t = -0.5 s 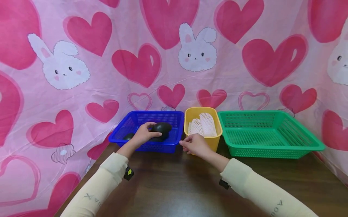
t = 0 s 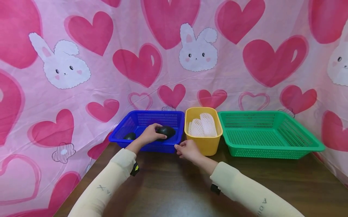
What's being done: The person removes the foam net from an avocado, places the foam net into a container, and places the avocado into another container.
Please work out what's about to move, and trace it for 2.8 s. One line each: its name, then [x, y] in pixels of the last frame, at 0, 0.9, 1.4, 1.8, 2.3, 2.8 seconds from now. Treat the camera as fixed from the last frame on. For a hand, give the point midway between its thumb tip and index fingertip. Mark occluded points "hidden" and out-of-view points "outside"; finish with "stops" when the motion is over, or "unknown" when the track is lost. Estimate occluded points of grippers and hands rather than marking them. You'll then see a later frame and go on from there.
dark green avocado: [165, 132] [168, 136] [168, 137] stops
left hand: [164, 133] [168, 137] [170, 140] stops

